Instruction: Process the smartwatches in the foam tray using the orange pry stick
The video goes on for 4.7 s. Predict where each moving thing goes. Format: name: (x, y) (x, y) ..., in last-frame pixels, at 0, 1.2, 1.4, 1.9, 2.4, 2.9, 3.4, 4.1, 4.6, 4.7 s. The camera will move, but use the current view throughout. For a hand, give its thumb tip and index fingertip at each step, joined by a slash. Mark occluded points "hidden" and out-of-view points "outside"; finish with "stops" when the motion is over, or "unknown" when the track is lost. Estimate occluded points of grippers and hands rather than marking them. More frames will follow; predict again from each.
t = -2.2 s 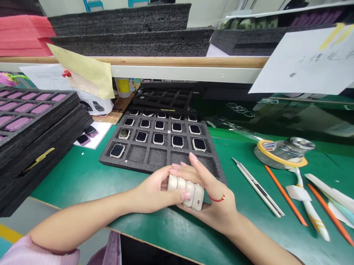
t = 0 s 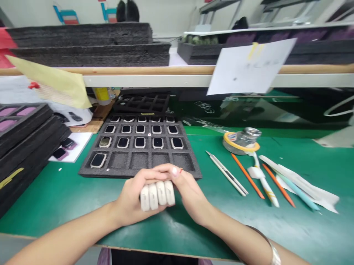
stack of cream smartwatches: (158, 196) (149, 174) (152, 178) (155, 184) (152, 184) (157, 188) (154, 194) (158, 189) (158, 192) (159, 193)
white cleaning cloth: (301, 184) (262, 129) (260, 128) (216, 145) (161, 178) (182, 176) (174, 190) (211, 173) (216, 173) (216, 173)
left hand: (172, 205)/(164, 178) (165, 177)/(152, 166) (165, 183)/(155, 169) (168, 195)/(159, 174) (167, 191)/(160, 173) (170, 196)/(161, 176) (171, 204)/(165, 180) (170, 201)/(163, 175) (172, 203)/(168, 173) (173, 203)/(170, 174)
right hand: (167, 167)/(148, 172) (260, 125)/(263, 126) (250, 128)/(250, 130) (203, 142)/(204, 142) (163, 174)/(163, 178) (171, 164)/(171, 169) (167, 182)/(164, 188) (200, 147)/(204, 154) (173, 161)/(151, 161) (168, 175)/(151, 160)

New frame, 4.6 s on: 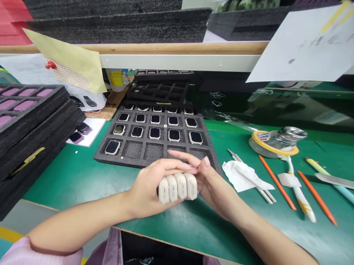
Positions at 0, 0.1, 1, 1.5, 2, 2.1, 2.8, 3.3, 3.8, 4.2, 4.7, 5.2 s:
stack of cream smartwatches: (178, 188) (179, 189) (183, 186) (176, 184) (170, 173) (173, 173) (174, 176) (170, 178) (170, 177) (170, 177) (168, 175) (164, 174)
cream smartwatch: hidden hidden hidden hidden (184, 174) (184, 172) (184, 177) (181, 179) (179, 178) (178, 178) (178, 176) (180, 173)
clear screen film: hidden hidden hidden hidden (184, 174) (183, 173) (205, 158) (203, 157) (201, 156) (199, 156) (180, 175) hidden
left hand: (192, 201)/(193, 170) (194, 202)/(195, 171) (202, 212)/(200, 185) (199, 205)/(192, 174) (181, 165)/(186, 163) (177, 160)/(187, 165) (174, 163)/(189, 167) (169, 163)/(191, 178) (170, 159)/(190, 174) (170, 161)/(188, 164) (172, 161)/(184, 163) (169, 154)/(190, 171)
right hand: (199, 157)/(169, 153) (194, 172)/(169, 152) (171, 196)/(191, 148) (203, 192)/(197, 142) (178, 193)/(184, 173) (178, 184)/(182, 174) (216, 157)/(217, 164) (173, 193)/(176, 162) (171, 192)/(174, 162) (208, 170)/(212, 165) (183, 195)/(175, 184) (175, 184)/(178, 158)

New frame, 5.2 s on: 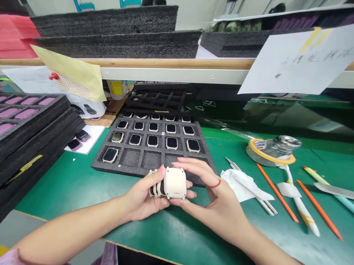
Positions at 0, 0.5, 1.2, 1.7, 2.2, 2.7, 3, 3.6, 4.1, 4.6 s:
stack of cream smartwatches: (160, 184) (162, 182) (165, 183) (167, 186) (164, 186) (165, 189) (166, 190) (166, 193) (159, 192) (156, 189)
cream smartwatch: (175, 183) (203, 153) (198, 165) stops
cream smartwatch: hidden (169, 182) (171, 182) (170, 186) (166, 186) (167, 190) (167, 190) (169, 193) (172, 191) (175, 191)
clear screen film: hidden (168, 182) (172, 181) (189, 159) (176, 153) (183, 166) (187, 174) (175, 192) hidden hidden
left hand: (165, 164)/(186, 181) (171, 167)/(176, 171) (169, 161)/(179, 176) (171, 164)/(186, 177) (166, 164)/(182, 178) (165, 165)/(184, 182) (169, 166)/(184, 182) (175, 174)/(183, 191) (170, 165)/(185, 186) (169, 170)/(175, 179)
right hand: (172, 194)/(174, 167) (196, 164)/(196, 148) (171, 194)/(174, 187) (201, 172)/(203, 166) (172, 203)/(173, 168) (173, 199)/(179, 160) (200, 195)/(192, 188) (167, 207)/(168, 172) (171, 200)/(173, 175) (173, 199)/(173, 177)

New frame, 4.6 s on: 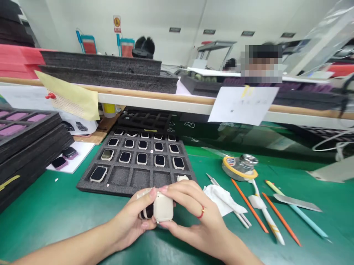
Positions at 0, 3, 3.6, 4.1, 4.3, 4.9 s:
stack of cream smartwatches: (147, 207) (157, 216) (156, 207) stops
cream smartwatch: (163, 207) (160, 177) stops
white cleaning cloth: (222, 199) (222, 199) (222, 185) (228, 185) stops
left hand: (159, 188)/(164, 196) (179, 208)/(170, 214) (162, 186)/(172, 200) (154, 181)/(167, 199) (154, 180)/(167, 199) (154, 180)/(174, 200)
right hand: (163, 217)/(162, 193) (158, 182)/(159, 169) (217, 179)/(216, 180) (157, 220)/(162, 208) (158, 218)/(162, 213) (162, 218)/(167, 185)

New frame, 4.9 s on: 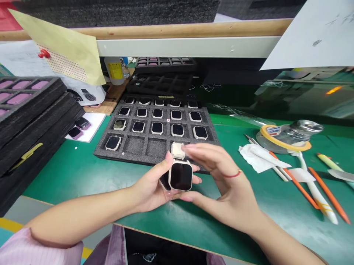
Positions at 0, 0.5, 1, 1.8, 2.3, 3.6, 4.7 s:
stack of cream smartwatches: (177, 177) (177, 178) (178, 178) (180, 187) (174, 187) (180, 192) (180, 192)
orange pry stick: (294, 180) (294, 180) (294, 180) (295, 173) outside (237, 256) (245, 259)
left hand: (172, 149)/(195, 170) (174, 151)/(197, 170) (174, 149)/(193, 170) (196, 194)/(195, 184) (181, 190)/(184, 186) (185, 197)/(190, 193) (188, 196)/(189, 195)
right hand: (182, 188)/(190, 154) (203, 168)/(208, 144) unknown

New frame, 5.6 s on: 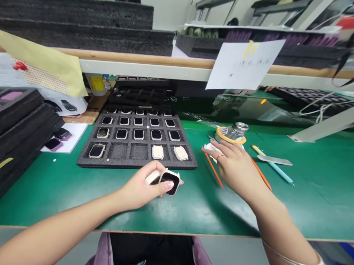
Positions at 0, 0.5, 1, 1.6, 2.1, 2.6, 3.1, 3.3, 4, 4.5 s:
stack of cream smartwatches: (164, 181) (152, 175) (146, 168) (151, 170) (153, 172) (153, 174) (150, 175) (151, 175) (157, 171) (157, 175)
white cleaning cloth: (211, 150) (211, 150) (211, 150) (228, 138) (243, 131) (171, 179) (164, 174) (163, 175) (208, 158) (208, 158)
left hand: (176, 183)/(162, 178) (166, 173)/(158, 173) (159, 164)/(155, 155) (169, 169)/(165, 164) (167, 170)/(166, 163) (165, 175)/(167, 169) (164, 176)/(162, 173) (163, 175)/(163, 173) (161, 155)/(172, 164) (158, 152)/(175, 170)
right hand: (214, 156)/(201, 151) (160, 162)/(145, 156) (235, 122)/(222, 119) (229, 131)/(232, 132) (240, 120)/(245, 121) (175, 160)/(172, 163) (169, 166)/(161, 168) (170, 166)/(162, 168) (193, 146)/(193, 145) (185, 155)/(188, 157)

